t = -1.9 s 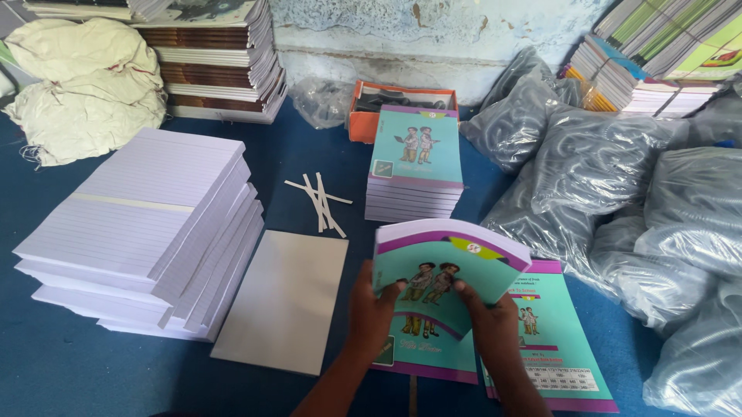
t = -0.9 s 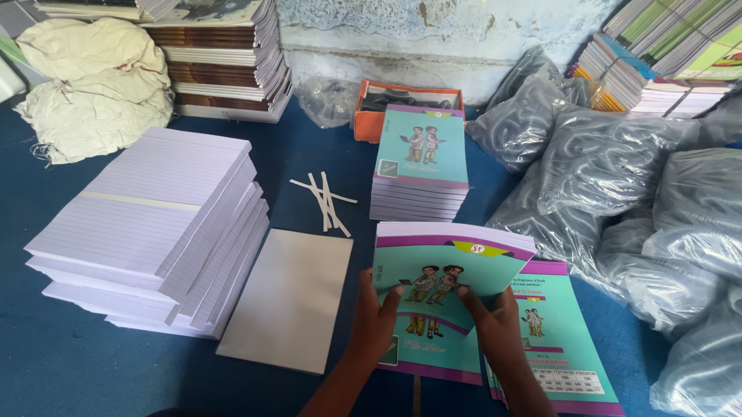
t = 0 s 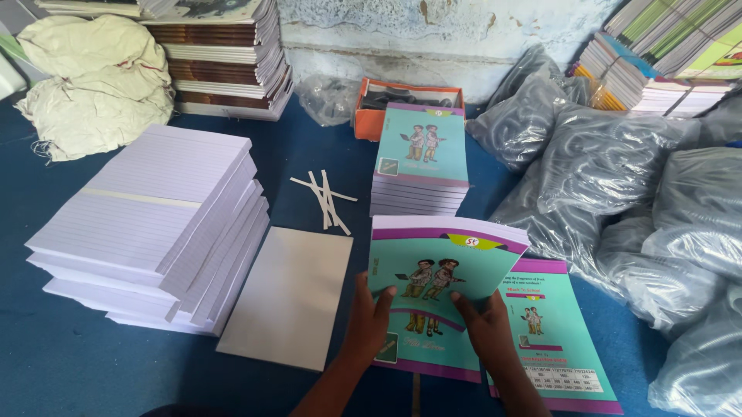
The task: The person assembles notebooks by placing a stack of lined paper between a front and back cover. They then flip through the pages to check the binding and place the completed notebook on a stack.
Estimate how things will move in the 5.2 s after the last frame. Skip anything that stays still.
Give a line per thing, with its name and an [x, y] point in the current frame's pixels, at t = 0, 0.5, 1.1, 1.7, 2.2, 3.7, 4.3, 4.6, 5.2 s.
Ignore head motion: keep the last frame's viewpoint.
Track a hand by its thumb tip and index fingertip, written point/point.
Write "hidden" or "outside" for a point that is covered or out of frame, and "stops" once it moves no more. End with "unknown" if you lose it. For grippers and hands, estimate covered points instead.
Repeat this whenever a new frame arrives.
teal and purple notebook: [442, 273] [431, 281] [424, 309] stops
clear plastic cover sheet: [289, 295] [289, 295] [289, 295] [289, 295] [286, 293] [404, 306] [420, 313] [417, 316] [423, 310]
left hand: [394, 285]/[380, 274] [389, 290]/[380, 278] [391, 308]/[382, 303] [343, 331]/[324, 311] [328, 327]/[311, 309] [459, 343]/[441, 340] [386, 315]/[353, 282] [368, 316]/[355, 304] [384, 304]/[371, 289]
right hand: [456, 295]/[461, 285] [455, 301]/[457, 288] [449, 319]/[452, 314] stops

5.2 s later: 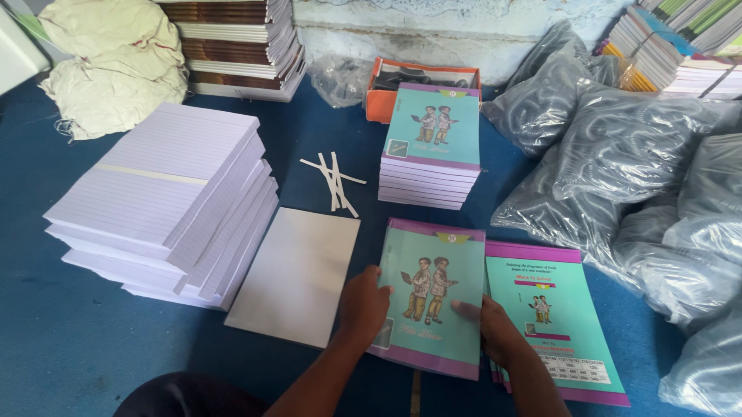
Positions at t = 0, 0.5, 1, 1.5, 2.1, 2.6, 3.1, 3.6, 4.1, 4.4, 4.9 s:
teal and purple notebook: [429, 293] [431, 293] [432, 292] [432, 292] [431, 293] [434, 290] [433, 280] [455, 238] [452, 255] stops
clear plastic cover sheet: [427, 294] [431, 293] [431, 292] [432, 292] [431, 293] [434, 290] [432, 280] [454, 237] [452, 257] stops
left hand: [390, 287]/[377, 271] [387, 285]/[378, 271] [387, 285]/[376, 272] [390, 286]/[377, 273] [389, 287]/[373, 275] [392, 277]/[389, 287] [398, 271]/[398, 266] [402, 251]/[399, 239] [402, 262]/[396, 252] [401, 262]/[392, 255] [402, 265]/[396, 260]
right hand: [455, 302]/[458, 299] [457, 303]/[461, 299] [457, 303]/[462, 299] [458, 303]/[462, 300] [458, 301]/[461, 302] [464, 298]/[469, 299] [461, 289]/[462, 276] [469, 264]/[474, 253] [471, 269]/[488, 248] [468, 269]/[479, 253] [466, 267]/[479, 256]

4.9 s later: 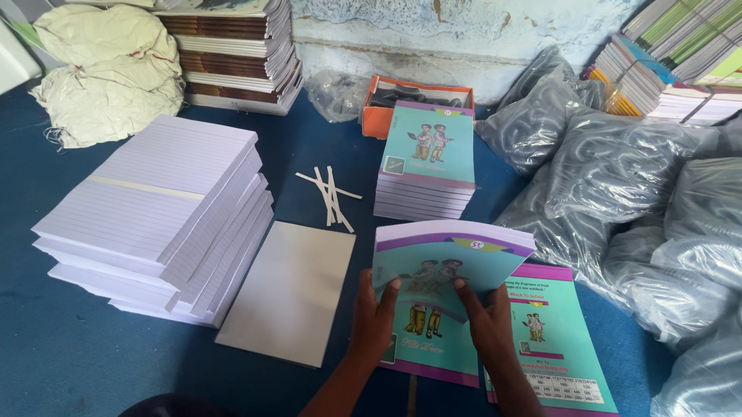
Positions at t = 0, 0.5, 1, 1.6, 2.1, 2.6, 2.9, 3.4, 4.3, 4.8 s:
teal and purple notebook: [446, 271] [448, 267] [446, 267] [446, 268] [442, 242] [442, 155] [441, 119] [437, 109] [433, 130] [432, 131]
clear plastic cover sheet: [446, 273] [448, 269] [446, 270] [445, 269] [442, 242] [442, 155] [441, 119] [437, 109] [433, 130] [432, 131]
left hand: [397, 282]/[390, 277] [396, 276]/[391, 273] [397, 278]/[388, 270] [394, 279]/[387, 275] [394, 252]/[386, 252] [402, 162]/[402, 166] [405, 123]/[407, 126] [407, 112]/[406, 113] [407, 132]/[402, 136] [405, 135]/[394, 134]
right hand: [460, 285]/[472, 273] [459, 286]/[471, 272] [462, 285]/[475, 264] [469, 295]/[472, 281] [475, 275]/[473, 260] [481, 181]/[478, 177] [477, 140]/[476, 137] [468, 121]/[469, 124] [463, 143]/[464, 148] [465, 144]/[465, 149]

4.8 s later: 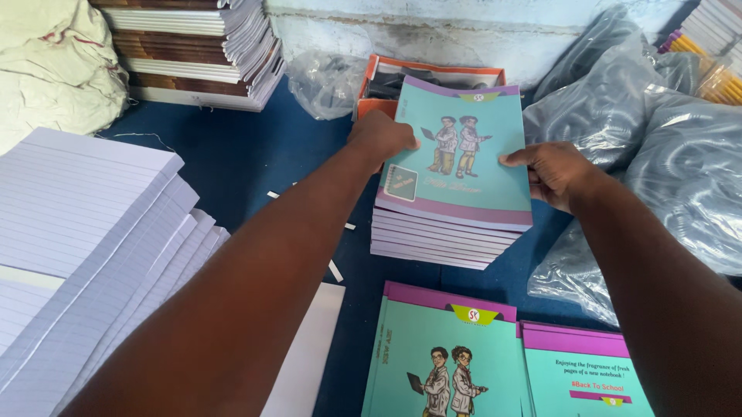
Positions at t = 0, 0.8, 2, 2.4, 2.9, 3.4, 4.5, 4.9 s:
left hand: [414, 145]/[398, 142] [416, 149]/[394, 140] [417, 151]/[386, 143] [418, 149]/[393, 150] [384, 117]/[366, 152] [360, 235]/[336, 216] outside outside
right hand: [503, 159]/[502, 164] [503, 160]/[501, 167] [498, 164]/[518, 164] [498, 165]/[516, 165] [520, 144]/[560, 117] [536, 221]/[586, 179] outside outside

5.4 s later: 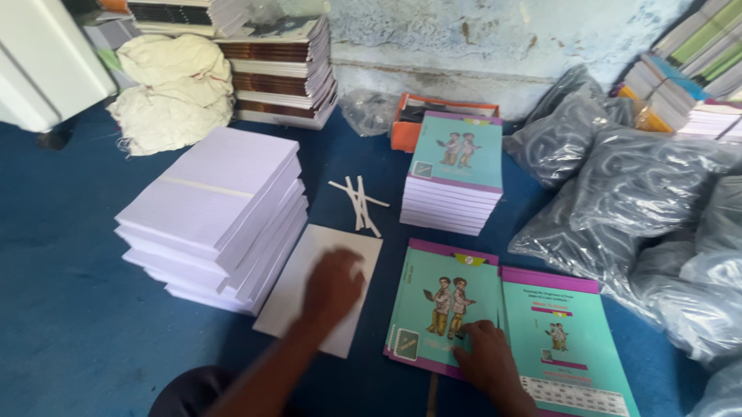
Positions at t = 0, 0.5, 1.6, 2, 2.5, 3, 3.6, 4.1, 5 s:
white paper strip: [206, 186] [206, 186] [291, 202] [369, 274] [380, 299] [379, 298] [369, 207] [361, 208] [361, 208]
left hand: [360, 273]/[359, 262] [268, 216]/[237, 173] [306, 199]/[306, 195] [322, 248]/[327, 249] [331, 281]/[335, 281] [325, 281]/[326, 279] [319, 292]/[324, 288] [324, 294]/[329, 292] [339, 293]/[343, 291]
right hand: [457, 351]/[462, 329] [456, 348]/[462, 329] [455, 348]/[462, 330] [455, 340]/[463, 326] [427, 324]/[430, 313] [418, 319]/[414, 322] [391, 227]/[389, 227] [377, 207]/[385, 215] [415, 297]/[414, 294]

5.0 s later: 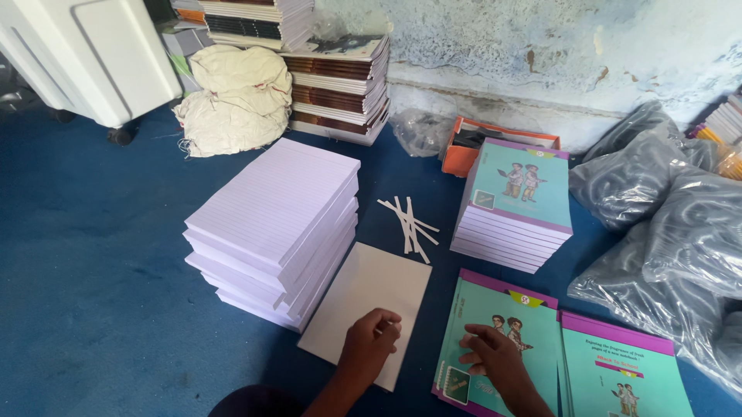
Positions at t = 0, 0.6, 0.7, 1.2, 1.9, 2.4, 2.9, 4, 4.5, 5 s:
block of lined paper: [276, 200] [276, 200] [276, 200] [270, 196] [269, 198] [265, 199] [263, 201] [272, 195] [302, 188] [396, 203]
left hand: [397, 324]/[399, 321] [366, 173]/[359, 162] [361, 167]/[351, 153] [365, 172]/[347, 157] [356, 158]/[339, 152] [341, 145]/[323, 129] [322, 139]/[303, 130] [345, 126]/[321, 138] [303, 135]/[276, 136] [366, 169]/[360, 182]
right hand: [471, 335]/[467, 330] [471, 347]/[466, 338] [472, 349]/[468, 340] [472, 351]/[470, 344] [473, 352]/[471, 345] [457, 325]/[458, 320] [337, 187]/[354, 182] [305, 194]/[313, 194] [342, 191]/[339, 186] [451, 217]/[444, 210]

